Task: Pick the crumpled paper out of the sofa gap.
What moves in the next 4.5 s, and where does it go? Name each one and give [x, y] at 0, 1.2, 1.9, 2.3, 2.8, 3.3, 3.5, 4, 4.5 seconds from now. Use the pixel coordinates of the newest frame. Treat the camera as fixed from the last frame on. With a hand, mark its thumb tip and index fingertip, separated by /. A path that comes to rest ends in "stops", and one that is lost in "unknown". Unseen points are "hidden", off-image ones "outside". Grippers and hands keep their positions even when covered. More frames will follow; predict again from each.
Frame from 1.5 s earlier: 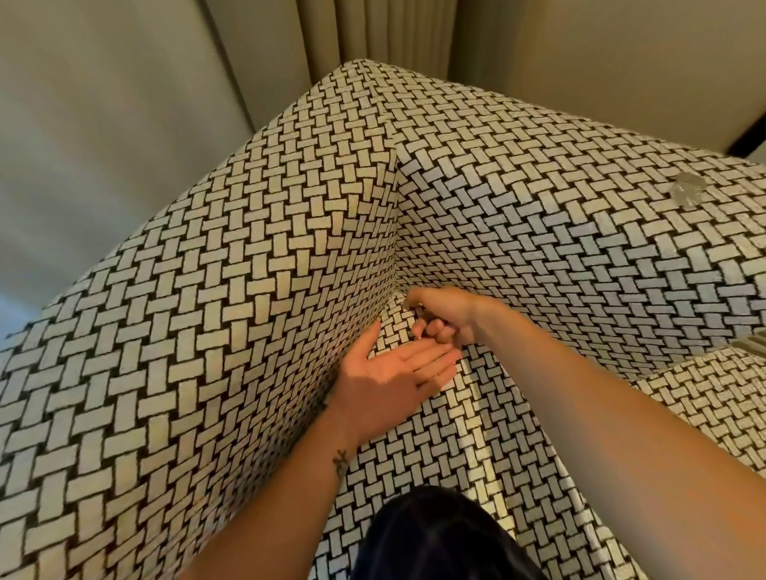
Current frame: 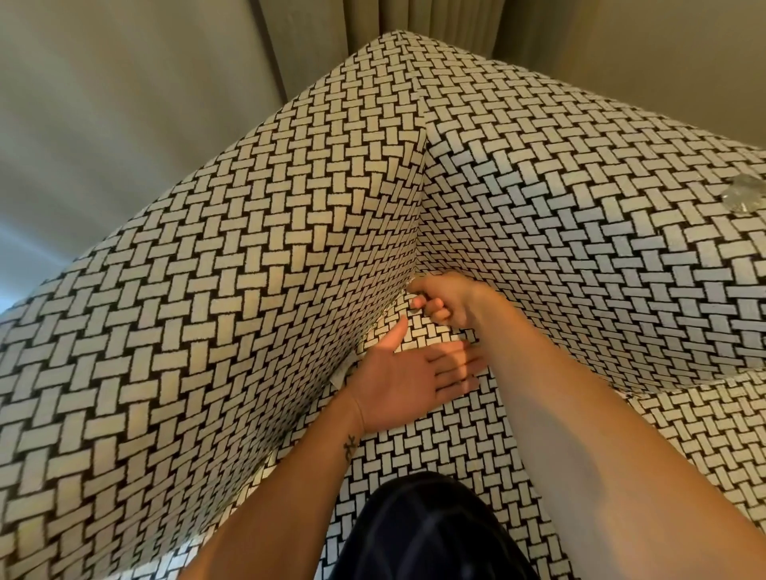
crumpled white paper scraps: hidden hidden hidden [422, 275] [419, 271] [417, 276] [420, 275] [418, 279] [423, 298]

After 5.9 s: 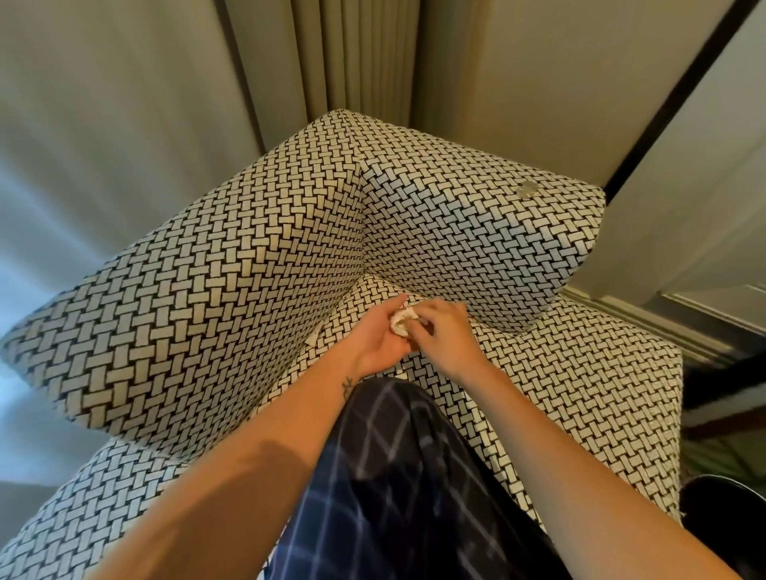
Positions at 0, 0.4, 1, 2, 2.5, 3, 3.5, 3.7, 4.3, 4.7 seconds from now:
crumpled white paper scraps: [402, 321] [362, 329] [360, 307] stops
left hand: [406, 301]/[431, 316] [358, 320]/[370, 319] [357, 302]/[367, 298] [341, 292]/[360, 293] [343, 292]/[360, 292] [344, 295]/[363, 295] stops
right hand: [408, 321]/[406, 309] [371, 299]/[366, 286] [357, 280]/[367, 273] [350, 287]/[357, 286] [355, 287]/[356, 282] [349, 284]/[363, 288] [345, 296]/[361, 281] [343, 295]/[362, 293] [344, 297]/[358, 293] [343, 296]/[352, 298]

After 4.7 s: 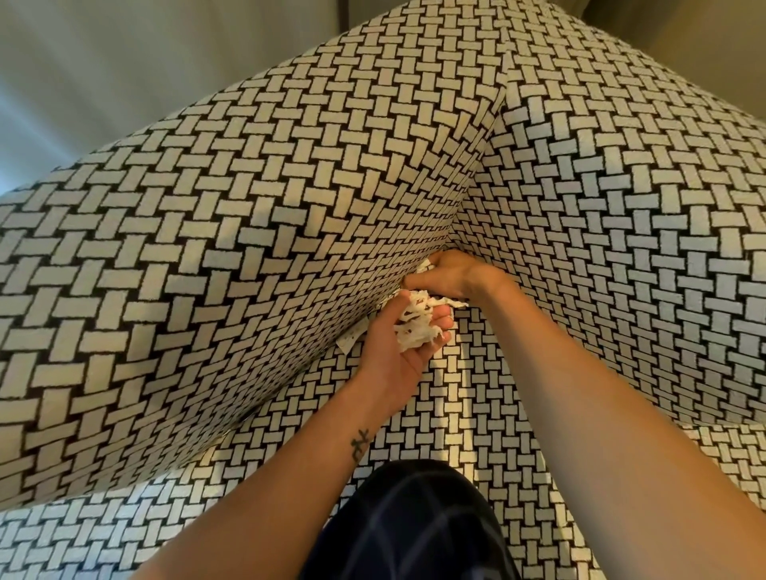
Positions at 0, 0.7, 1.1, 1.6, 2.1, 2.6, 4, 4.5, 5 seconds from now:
crumpled white paper scraps: [418, 322] [420, 323] [421, 323] [423, 324] [424, 328] [422, 328] [584, 328] [730, 317] [753, 297]
left hand: [412, 296]/[438, 307] [414, 298]/[440, 309] [415, 301]/[442, 312] [418, 303]/[443, 309] [422, 302]/[446, 308] [420, 301]/[442, 303] [582, 319]/[578, 308] [735, 298]/[721, 282] [752, 281]/[733, 266]
right hand: [404, 284]/[415, 286] [416, 274]/[416, 279] [423, 272]/[421, 281] [414, 268]/[417, 279] [427, 267]/[425, 273] [445, 262]/[439, 260] [746, 351]/[761, 320] outside outside

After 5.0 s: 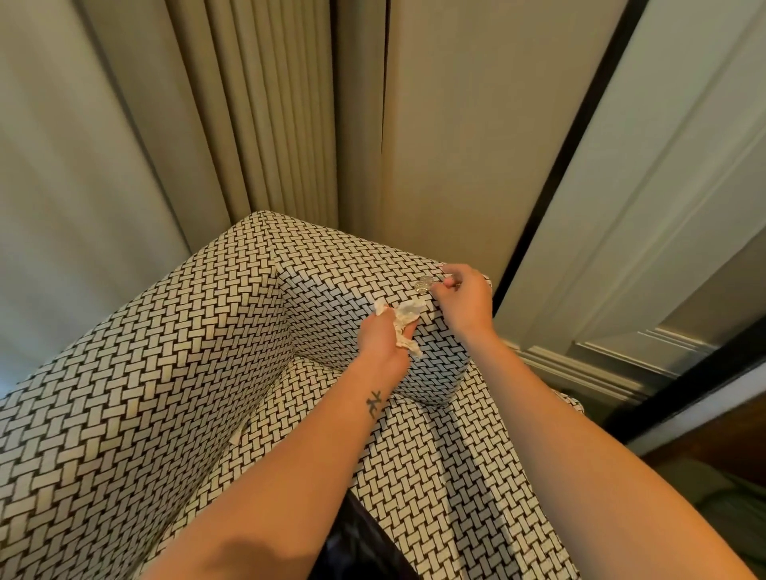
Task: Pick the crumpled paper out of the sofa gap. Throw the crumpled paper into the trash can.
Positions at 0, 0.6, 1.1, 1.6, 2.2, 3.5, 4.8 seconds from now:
crumpled white paper scraps: [406, 321] [342, 363] [278, 397] [285, 403] [438, 431] outside outside
left hand: [397, 315]/[397, 310] [344, 348]/[346, 343] [278, 385]/[281, 371] [284, 399]/[288, 382] [434, 393]/[444, 391] [712, 559]/[714, 579] [546, 442]/[565, 451]
right hand: [435, 281]/[441, 268] [355, 338]/[348, 334] [311, 413]/[304, 404] [319, 420]/[316, 420] [449, 420]/[447, 411] outside [611, 495]/[588, 472]

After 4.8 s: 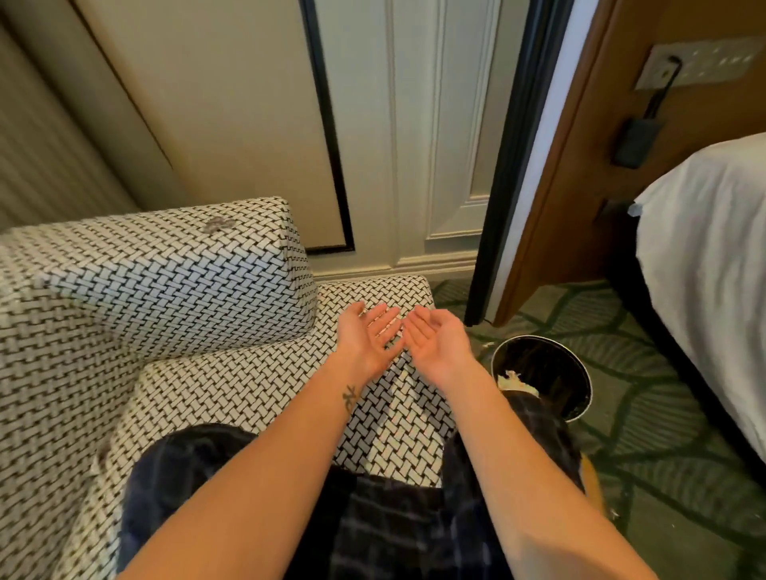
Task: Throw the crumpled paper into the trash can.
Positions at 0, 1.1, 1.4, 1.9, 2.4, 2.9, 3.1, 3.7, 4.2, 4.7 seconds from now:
left hand: [367, 304]/[391, 306] [123, 438]/[165, 414] [112, 423]/[166, 397] [98, 420]/[170, 392] [99, 420]/[173, 393] [98, 421]/[174, 393] [97, 421]/[172, 393] [99, 426]/[173, 405] [105, 423]/[173, 404] [106, 421]/[174, 403]
right hand: [425, 315]/[413, 312] [114, 396]/[105, 401] [120, 403]/[114, 397] [115, 404]/[137, 383] [114, 415]/[142, 398] [116, 418]/[144, 405] [111, 420]/[140, 402] [108, 419]/[136, 401] [113, 415]/[127, 406] [112, 418]/[127, 407]

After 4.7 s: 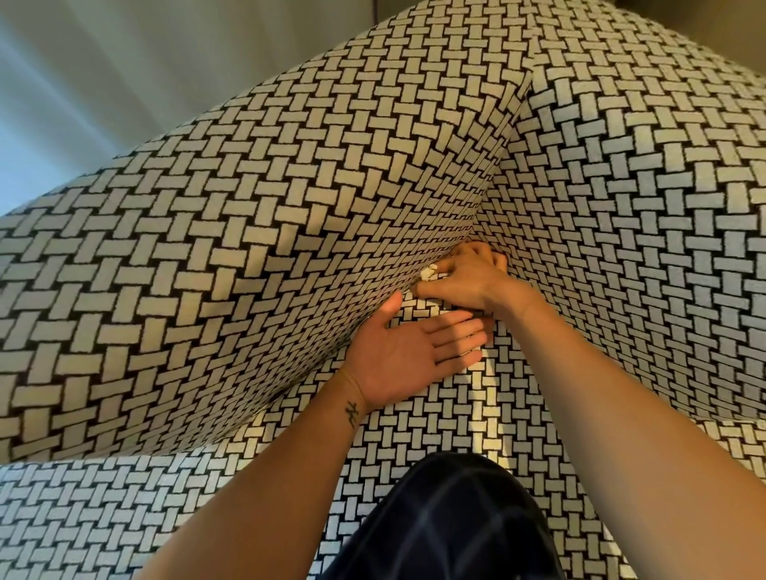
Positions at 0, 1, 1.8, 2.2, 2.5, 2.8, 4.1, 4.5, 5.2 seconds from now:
small crumpled white paper wad: [429, 273] [431, 285] [430, 292] [458, 276] [446, 302] [440, 302] [432, 343] [422, 344] [420, 345]
left hand: [412, 294]/[469, 330] [414, 294]/[470, 330] [415, 295]/[468, 318] [420, 298]/[469, 335] [419, 301]/[473, 342] [423, 301]/[474, 345] [440, 333]/[471, 330] stops
right hand: [413, 288]/[424, 279] [446, 304]/[437, 299] [418, 300]/[420, 282] [446, 273]/[440, 274] [437, 306]/[431, 294] [438, 299]/[437, 296] [451, 356]/[447, 326] [436, 358]/[438, 329] [426, 350]/[427, 319]

